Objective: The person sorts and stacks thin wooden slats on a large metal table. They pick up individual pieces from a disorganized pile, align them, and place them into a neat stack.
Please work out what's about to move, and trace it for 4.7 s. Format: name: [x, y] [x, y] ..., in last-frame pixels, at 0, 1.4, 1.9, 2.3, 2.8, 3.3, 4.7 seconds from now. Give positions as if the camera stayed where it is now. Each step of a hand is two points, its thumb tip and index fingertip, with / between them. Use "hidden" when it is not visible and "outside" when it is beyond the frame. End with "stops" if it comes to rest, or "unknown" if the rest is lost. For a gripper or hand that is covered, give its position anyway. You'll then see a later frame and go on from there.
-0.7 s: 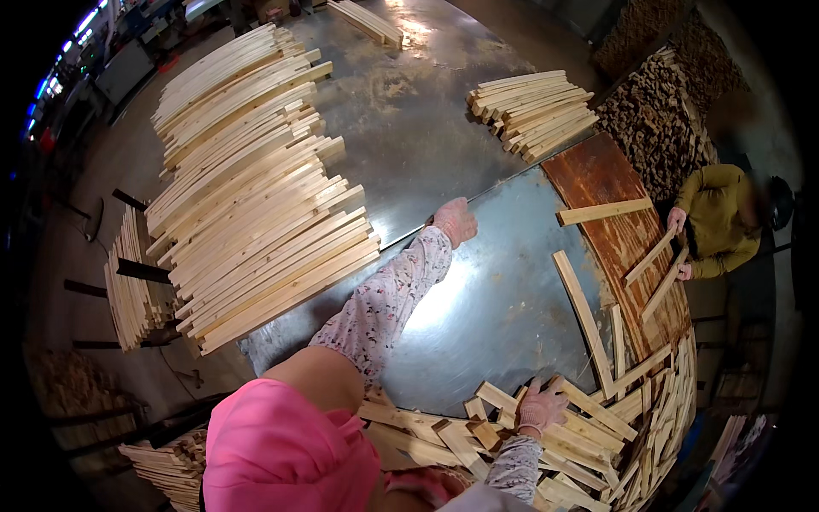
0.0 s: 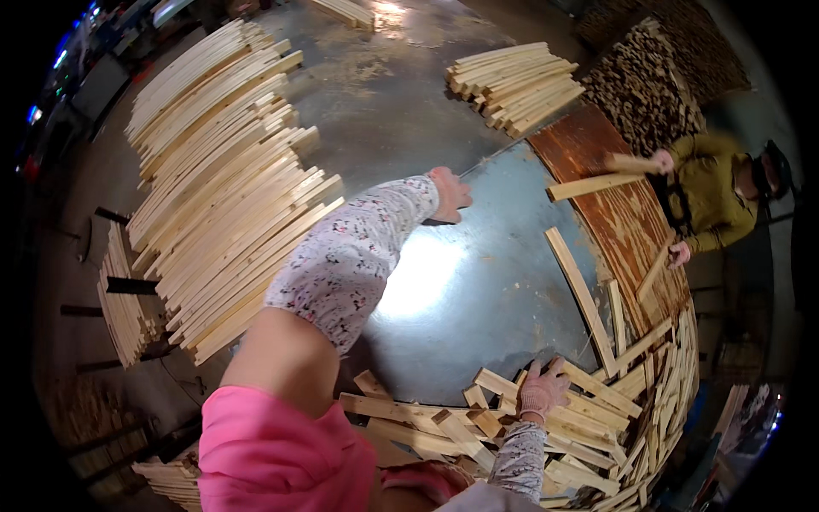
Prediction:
narrow yellowish wooden slat: hidden hidden hidden [512, 454] [512, 454] [544, 410] [465, 365]
long pale wooden slat: hidden hidden hidden hidden outside [538, 476] [538, 476]
left hand: [456, 216]/[465, 201] outside unknown
right hand: [539, 363]/[563, 361] [450, 407]/[473, 396] [385, 424]/[399, 413] [388, 423]/[401, 410] [412, 477]/[439, 471] [490, 481]/[516, 477] [441, 382]/[443, 368]

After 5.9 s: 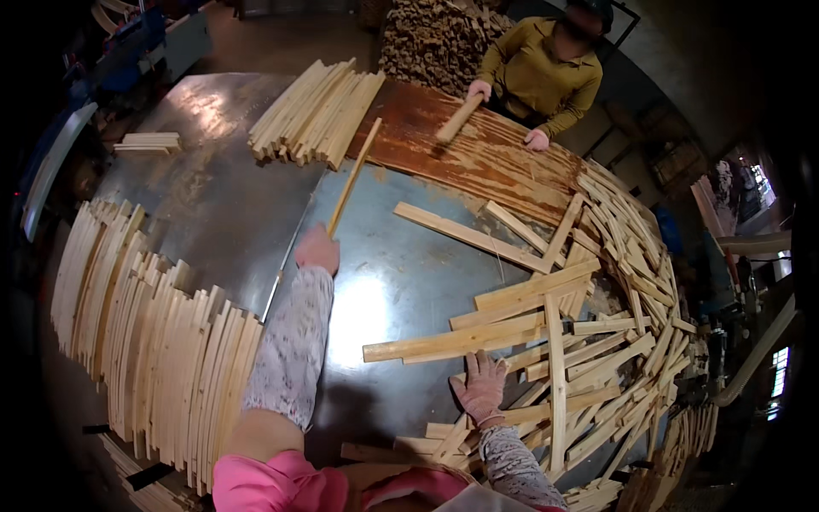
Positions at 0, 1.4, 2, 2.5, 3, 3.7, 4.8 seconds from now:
long pale wooden slat: [557, 380] [557, 380] [552, 357] [434, 402] [327, 407] [256, 409] [246, 413]
long tan wooden slat: [454, 340] [454, 340] [472, 346] [406, 406] [296, 433] [247, 412] [236, 415]
thin light wooden slat: [480, 346] [480, 346] [480, 346] [415, 405] [322, 415] hidden [288, 411]
left hand: [333, 244]/[322, 237] [366, 394]/[358, 374] [419, 369]/[420, 343] [374, 449]/[372, 434] [303, 471]/[312, 459] [269, 477]/[248, 457] [280, 455]/[255, 446]
right hand: [452, 378]/[473, 353] [459, 428]/[470, 411] [547, 393]/[567, 378] [434, 391]/[455, 379] [327, 421]/[323, 416] [257, 452]/[260, 432] [484, 417]/[475, 403]

